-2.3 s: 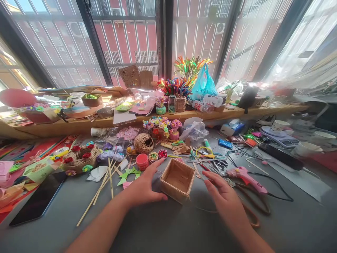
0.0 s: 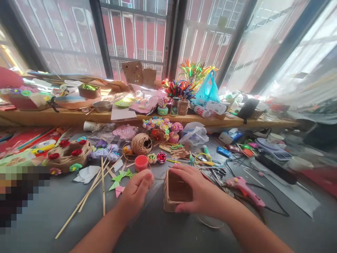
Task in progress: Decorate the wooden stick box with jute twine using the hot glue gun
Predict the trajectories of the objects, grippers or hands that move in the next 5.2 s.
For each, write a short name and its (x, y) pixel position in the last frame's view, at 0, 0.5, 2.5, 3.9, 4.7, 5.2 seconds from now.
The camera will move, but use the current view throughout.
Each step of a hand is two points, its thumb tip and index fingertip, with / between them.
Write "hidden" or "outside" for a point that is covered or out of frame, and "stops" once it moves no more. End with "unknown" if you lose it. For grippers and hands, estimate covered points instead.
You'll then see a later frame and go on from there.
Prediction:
twine-wrapped wooden stick box: (178, 191) (187, 184) (183, 182) (183, 182) (189, 191) (179, 192)
jute twine strand: (159, 179) (201, 186) (195, 194) (191, 201) (189, 201) (183, 212)
left hand: (151, 173)/(151, 191) (192, 203)/(196, 205) (198, 206)/(197, 199) (196, 205)/(196, 201) (184, 175)/(174, 176) (171, 165)/(166, 174)
right hand: (178, 213)/(170, 171) (210, 194)/(207, 200) (205, 195)/(195, 196) (204, 203)/(194, 203) (207, 208)/(205, 210) (229, 186)/(232, 201)

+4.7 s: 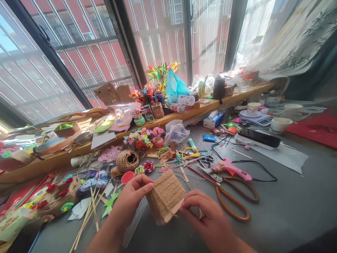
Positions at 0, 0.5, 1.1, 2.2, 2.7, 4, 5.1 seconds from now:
twine-wrapped wooden stick box: (166, 197) (161, 200) (160, 206) (159, 203) stops
jute twine strand: (167, 207) (167, 218) (155, 214) (152, 206) stops
left hand: (154, 184)/(150, 187) (147, 177)/(148, 185) (145, 184)/(151, 195) (145, 187)/(150, 193) (147, 185)/(152, 192) (146, 192)/(151, 195) (146, 185)/(153, 190)
right hand: (181, 208)/(179, 211) (203, 177)/(212, 190) (157, 195)/(151, 181) (162, 218)/(158, 221) (162, 222)/(156, 228) (165, 221)/(159, 230) (165, 220)/(159, 230)

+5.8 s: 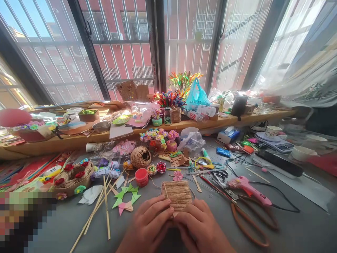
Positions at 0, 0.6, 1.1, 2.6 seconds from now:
jute twine strand: (167, 196) (168, 202) (172, 198) (173, 189)
left hand: (167, 222)/(173, 212) (166, 221)/(172, 216) (168, 220)/(173, 216) (175, 216)/(172, 208)
right hand: (182, 219)/(175, 223) (192, 218)/(187, 226) (171, 183)/(169, 182) (171, 176)/(170, 176)

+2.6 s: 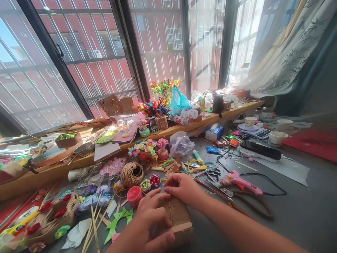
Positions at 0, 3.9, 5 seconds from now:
twine-wrapped wooden stick box: (175, 218) (175, 200) (172, 200)
jute twine strand: (170, 204) (206, 234) (206, 234)
left hand: (174, 236)/(170, 228) (172, 235)/(167, 209) (178, 221)/(159, 186)
right hand: (166, 189)/(165, 189) (212, 212)/(217, 213) (180, 221)/(169, 205)

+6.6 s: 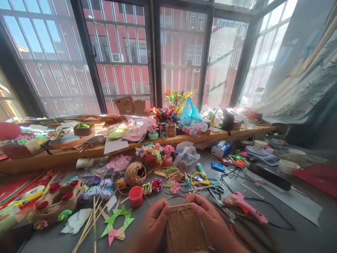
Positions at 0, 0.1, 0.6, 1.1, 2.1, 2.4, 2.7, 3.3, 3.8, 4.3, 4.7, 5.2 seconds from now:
twine-wrapped wooden stick box: (184, 229) (184, 233) (183, 239) (175, 232) (178, 207) (184, 211) (175, 209) (185, 198) (181, 193) (181, 193) (182, 190) (182, 189)
jute twine strand: (210, 244) (210, 244) (210, 244) (210, 244) hidden hidden hidden (183, 198) (178, 193) (177, 195) (176, 193) (176, 192)
left hand: (170, 206)/(169, 221) (172, 209)/(169, 224) (171, 206)/(166, 222) (160, 193)/(165, 206) (175, 222)/(170, 189) (185, 235)/(183, 189) (175, 225)/(165, 187) (188, 223)/(170, 181) (186, 217)/(171, 177) (185, 215)/(170, 177) (179, 200)/(170, 176) (176, 201)/(170, 175)
right hand: (190, 205)/(189, 213) (185, 210)/(188, 218) (180, 205)/(184, 220) (193, 211)/(183, 209) (189, 205)/(186, 191) (187, 210)/(183, 193) (190, 214)/(189, 202) (194, 210)/(190, 210) (189, 208)/(181, 201) (191, 212)/(180, 204) (187, 212)/(179, 209) (189, 214)/(178, 205)

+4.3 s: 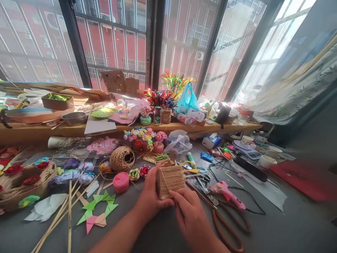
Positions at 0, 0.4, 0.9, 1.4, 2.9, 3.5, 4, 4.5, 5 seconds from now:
jute twine strand: (166, 184) (166, 183) (167, 181) (177, 192) (177, 168) (179, 177) (182, 174) (189, 175) (188, 175)
left hand: (173, 205)/(160, 165) (167, 189)/(160, 164) (164, 190)/(160, 164) (166, 192)/(160, 165) (161, 190)/(169, 171) (163, 191)/(170, 173) (162, 192)/(169, 174) (161, 195)/(168, 176) (165, 199)/(169, 174)
right hand: (179, 202)/(168, 194) (175, 201)/(167, 198) (177, 203)/(167, 195) (186, 182)/(181, 184) (175, 166)/(171, 168) (181, 186)/(175, 185) (187, 181)/(182, 178) (186, 165)/(183, 169) (184, 163)/(180, 165)

